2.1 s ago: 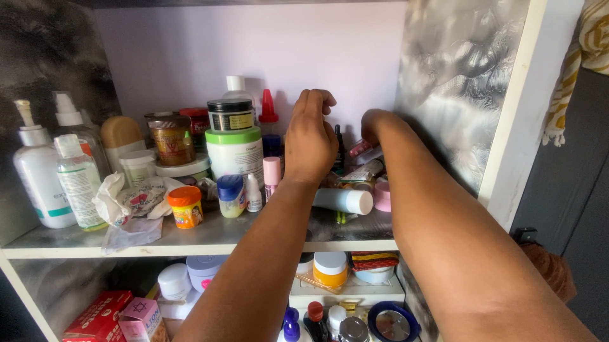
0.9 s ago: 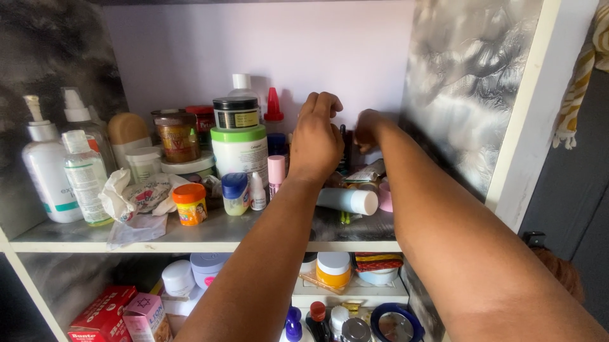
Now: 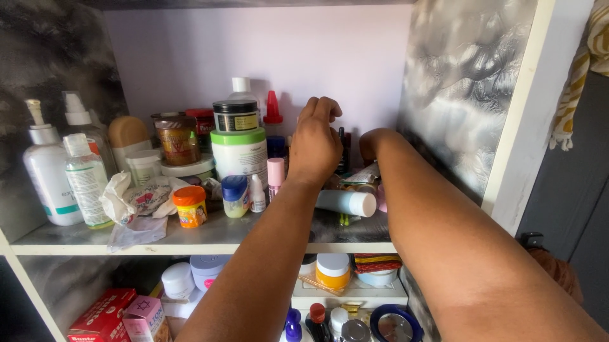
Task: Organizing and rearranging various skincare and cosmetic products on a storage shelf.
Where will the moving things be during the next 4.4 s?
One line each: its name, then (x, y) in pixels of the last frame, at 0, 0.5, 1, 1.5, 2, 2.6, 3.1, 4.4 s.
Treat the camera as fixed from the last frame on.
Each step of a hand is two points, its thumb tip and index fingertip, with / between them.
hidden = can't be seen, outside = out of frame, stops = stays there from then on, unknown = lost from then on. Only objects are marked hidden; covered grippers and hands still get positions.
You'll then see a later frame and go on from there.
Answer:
white tube with green bands: (363, 175) (363, 175) (366, 166) (350, 122) (353, 107) (347, 92) (347, 93) (354, 100)
left hand: (325, 129)/(335, 115) (350, 135)/(353, 134) (367, 181)/(365, 157) (340, 131)/(344, 110) (337, 120)/(340, 99) (331, 108)/(333, 88) (327, 109)/(329, 88) (334, 115)/(338, 94)
right hand: (398, 200)/(407, 199) (384, 168)/(391, 173) (372, 142)/(376, 151) (382, 148)/(383, 156) (371, 151)/(371, 153) (340, 142)/(340, 138) (335, 134)/(343, 140) (392, 162)/(390, 167)

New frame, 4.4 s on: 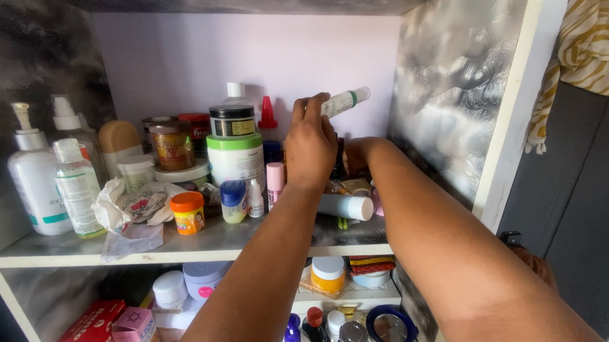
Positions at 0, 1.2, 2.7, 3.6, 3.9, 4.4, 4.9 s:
white tube with green bands: (340, 103) (348, 103) (346, 87) (337, 62) (334, 64) (340, 67) (340, 67)
small red jar with blue lid: hidden hidden (364, 129) (337, 161) (329, 171) (330, 177) hidden
left hand: (322, 117)/(325, 97) (351, 114)/(348, 112) (340, 100)/(336, 100) (330, 92)/(334, 79) (329, 91)/(332, 81) (334, 93)/(336, 82) (334, 93)/(336, 82)
right hand: (376, 163)/(374, 168) (358, 126)/(353, 119) (355, 142)/(364, 127) (322, 174)/(311, 144) (329, 174)/(329, 158) (335, 178)/(333, 173) (336, 172)/(332, 172)

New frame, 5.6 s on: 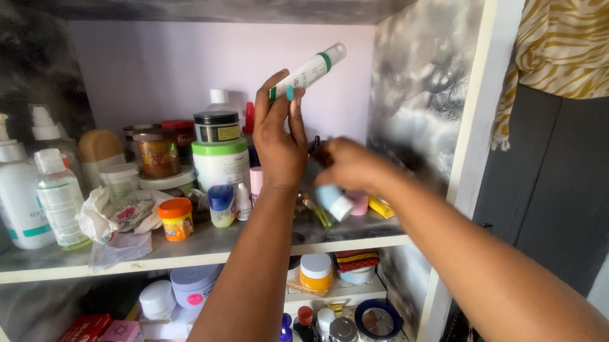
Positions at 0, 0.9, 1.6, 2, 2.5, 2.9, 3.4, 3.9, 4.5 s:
white tube with green bands: (307, 73) (306, 112) (303, 112) (305, 111) (304, 113) (302, 114) (300, 110) (301, 112) (300, 105)
light blue tube with white cap: (330, 197) (333, 143) (309, 144) stops
cream tube with mauve cap: (325, 190) (325, 190) (325, 190) (325, 190) (325, 190) (325, 190) (325, 190) (317, 192) (347, 126)
small white and blue tube: hidden hidden hidden hidden hidden (320, 160) hidden hidden (359, 181)
left hand: (296, 96)/(298, 86) (305, 112)/(302, 117) (301, 112)/(299, 118) (301, 111)/(299, 118) (302, 112)/(299, 119) (299, 111)/(297, 118) (298, 109)/(296, 116) stops
right hand: (317, 186)/(314, 164) (346, 134)/(350, 133) (354, 151)/(358, 145) (351, 167)/(341, 162) (342, 180)/(325, 173) (341, 165)/(325, 154) (362, 169)/(358, 159) (313, 199)/(320, 180) (341, 136)/(356, 114)

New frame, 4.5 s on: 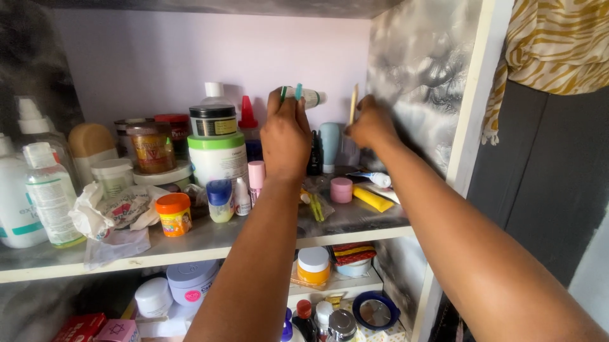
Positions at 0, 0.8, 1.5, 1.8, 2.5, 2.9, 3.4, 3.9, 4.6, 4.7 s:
cream tube with mauve cap: (353, 119) (344, 133) stops
small pink jar: (342, 190) (342, 190) (339, 184) (337, 113) (216, 90) (209, 91) stops
yellow tube: (371, 198) (371, 198) (371, 198) (371, 198) (371, 198) (371, 198) (371, 198) (361, 191) hidden hidden
left hand: (299, 99)/(297, 107) (300, 100)/(298, 107) (303, 97)/(300, 98) (303, 98)/(301, 101) (306, 118)/(302, 116) (299, 120)/(297, 117) (302, 102)/(298, 106) (303, 98)/(299, 103) stops
right hand: (343, 129)/(359, 106) (328, 139)/(345, 130) (340, 184)/(327, 167) (340, 118)/(346, 99) (209, 86)/(206, 73) (223, 66)/(215, 57) (360, 129)/(354, 128) (352, 192)/(347, 174) (383, 162)/(382, 156) (384, 164)/(383, 163)

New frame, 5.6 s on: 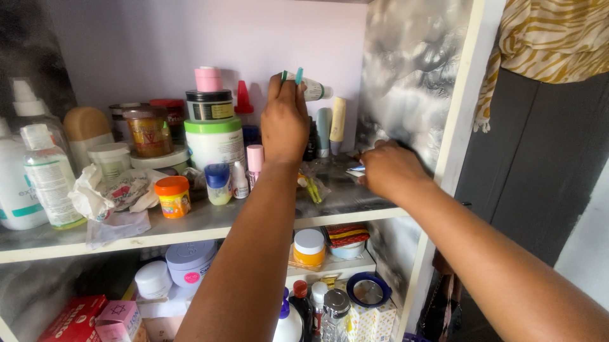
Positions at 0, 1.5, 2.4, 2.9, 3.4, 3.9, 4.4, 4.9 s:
white tube with green bands: (307, 87) (324, 72) (336, 64) (337, 68) (339, 67) (339, 74) (333, 77) (331, 84)
small white and blue tube: (358, 170) (366, 180) stops
lime green sticks in clear wrapper: (312, 189) (312, 189) (312, 189) (312, 189) (312, 189) (312, 189) (354, 181) (360, 176)
left hand: (302, 83)/(296, 88) (307, 83)/(310, 81) (318, 76)/(323, 74) (318, 77)/(323, 77) (322, 77)/(325, 75) (321, 81)/(324, 79) (318, 83)/(319, 84) (319, 85)/(314, 87)
right hand: (359, 183)/(366, 166) (307, 149)/(307, 148) (298, 175)/(300, 168) (304, 161)/(303, 155) (298, 150)/(301, 157) (316, 143)/(319, 143) (331, 162)/(326, 156) (365, 148)/(364, 141)

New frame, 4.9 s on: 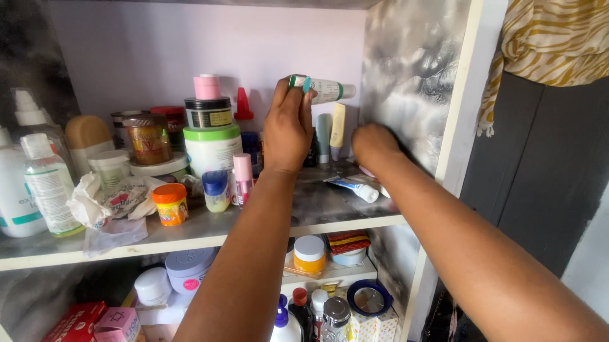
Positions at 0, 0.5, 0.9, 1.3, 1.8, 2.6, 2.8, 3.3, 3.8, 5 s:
white tube with green bands: (322, 89) (321, 97) (323, 108) (363, 133) hidden hidden hidden hidden hidden (367, 165)
small white and blue tube: (356, 189) (356, 189) (356, 189) (356, 189) (356, 189) (363, 192) (347, 179) (352, 179) (358, 180) (358, 180)
lime green sticks in clear wrapper: (350, 186) (357, 180) (366, 174) stops
left hand: (309, 91)/(305, 93) (311, 96)/(305, 100) (308, 97)/(306, 103) (313, 100)/(308, 102) (341, 146)/(333, 135) (340, 168)/(335, 164) (336, 172)/(339, 170) (349, 153)/(346, 150) (339, 185)/(340, 171) outside/(264, 329)
right hand: (362, 154)/(361, 147) (339, 191)/(334, 184) (345, 135)/(349, 107) (378, 146)/(377, 130) (361, 159)/(371, 158) (339, 179)/(350, 171) (348, 185)/(357, 180) (352, 176)/(361, 163) (384, 170)/(390, 171) outside/(277, 309)

